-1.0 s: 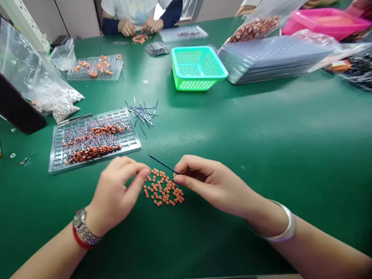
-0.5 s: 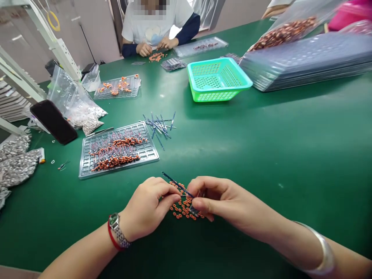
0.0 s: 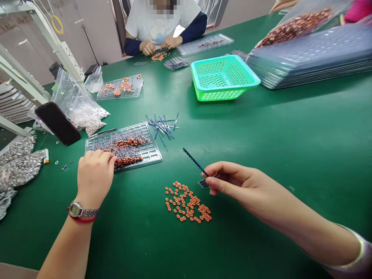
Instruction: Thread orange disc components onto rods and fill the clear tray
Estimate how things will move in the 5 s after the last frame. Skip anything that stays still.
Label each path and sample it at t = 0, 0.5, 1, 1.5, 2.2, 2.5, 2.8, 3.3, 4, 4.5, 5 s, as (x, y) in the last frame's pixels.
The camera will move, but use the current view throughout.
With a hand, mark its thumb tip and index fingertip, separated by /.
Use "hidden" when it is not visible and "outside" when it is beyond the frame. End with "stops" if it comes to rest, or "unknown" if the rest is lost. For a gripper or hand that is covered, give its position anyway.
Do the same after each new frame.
thin dark blue rod: (196, 163) (180, 172) (180, 176) (176, 179) (177, 175) (178, 175) (178, 176) (175, 179) (174, 182) (188, 166) (187, 159)
left hand: (114, 158)/(112, 161) (115, 153)/(112, 155) (118, 153)/(116, 153) (120, 154)/(118, 153) (120, 154)/(118, 153) (120, 154)/(118, 153) (120, 155)/(118, 153) (131, 162)/(131, 159) (183, 202)/(185, 202) (164, 184)/(164, 184) (128, 158)/(124, 161)
right hand: (204, 179)/(203, 178) (197, 181)/(200, 188) (198, 183)/(205, 193) (195, 186)/(201, 196) (194, 184)/(203, 193) (194, 184)/(203, 194) (194, 185)/(204, 195) (193, 189)/(201, 199) (185, 196)/(188, 200) (199, 185)/(198, 185) (203, 173)/(200, 169)

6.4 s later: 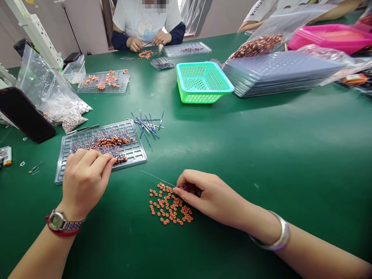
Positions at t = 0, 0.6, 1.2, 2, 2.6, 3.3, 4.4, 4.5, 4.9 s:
left hand: (112, 162)/(111, 161) (115, 163)/(113, 162) (115, 163)/(112, 163) (114, 164)/(112, 163) (114, 164)/(112, 164) (114, 163)/(112, 164) (130, 173)/(130, 172) (142, 184)/(143, 183) (167, 212)/(169, 208)
right hand: (177, 187)/(183, 194) (175, 187)/(187, 197) (171, 184)/(182, 194) (170, 186)/(182, 195) (172, 186)/(186, 196) (172, 188)/(187, 199) (170, 189)/(182, 199) (173, 186)/(187, 196) (172, 199)/(182, 209)

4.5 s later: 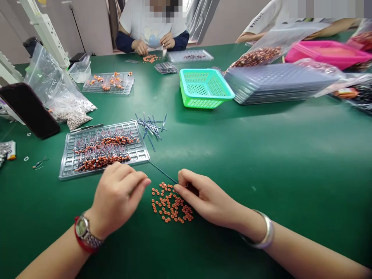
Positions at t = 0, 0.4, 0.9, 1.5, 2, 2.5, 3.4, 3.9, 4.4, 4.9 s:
thin dark blue rod: (163, 173) (159, 180) (165, 186) (174, 163) (161, 183) (155, 189) (162, 172) (165, 167) (153, 171) (160, 163)
left hand: (147, 181)/(148, 180) (170, 208)/(172, 205) (172, 210)/(172, 210) (107, 158)/(104, 160) (146, 179)/(145, 170) (153, 183)/(154, 191) (157, 188)/(158, 179) (155, 192)/(157, 189) (158, 199)/(161, 190) (158, 199)/(161, 190)
right hand: (176, 184)/(189, 194) (176, 196)/(185, 206) (178, 205)/(180, 207) (188, 173)/(190, 177) (177, 191)/(185, 198) (184, 188)/(192, 196) (179, 181)/(183, 190) (180, 178)/(184, 186) (169, 181)/(172, 189) (172, 176)/(174, 183)

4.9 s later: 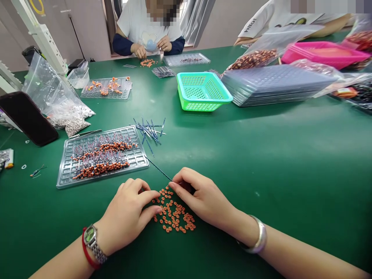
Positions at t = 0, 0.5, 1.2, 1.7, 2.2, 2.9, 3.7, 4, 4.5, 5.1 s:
thin dark blue rod: (160, 170) (158, 171) (157, 171) (156, 173) (159, 168) (161, 169) (154, 171) stops
left hand: (159, 208)/(161, 198) (154, 210)/(147, 200) (154, 210)/(150, 200) (158, 210)/(157, 197) (159, 212)/(159, 197) (160, 211)/(158, 200) (155, 215)/(151, 205) (153, 209)/(148, 203) (151, 198)/(157, 196) (150, 197)/(153, 195)

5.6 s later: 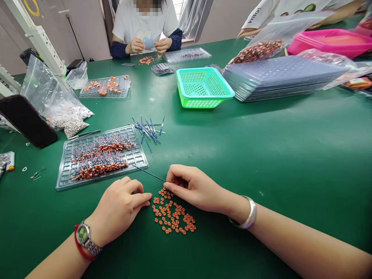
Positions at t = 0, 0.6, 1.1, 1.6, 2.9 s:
thin dark blue rod: (149, 174) (149, 173) (150, 173) (151, 178) (144, 185)
left hand: (147, 199)/(153, 197) (148, 199)/(154, 197) (147, 199)/(154, 198) (147, 200)/(153, 199) (153, 208)/(156, 206)
right hand: (164, 184)/(173, 189) (164, 184)/(174, 190) (165, 184)/(174, 190) (167, 187)/(173, 194) (155, 204)/(162, 205)

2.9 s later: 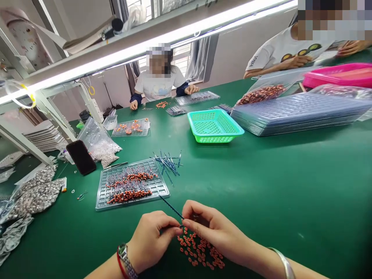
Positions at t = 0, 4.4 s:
thin dark blue rod: (171, 207) (178, 149)
left hand: (182, 233)/(184, 232) (143, 210)/(136, 204)
right hand: (181, 223)/(189, 228) (167, 150)/(168, 149)

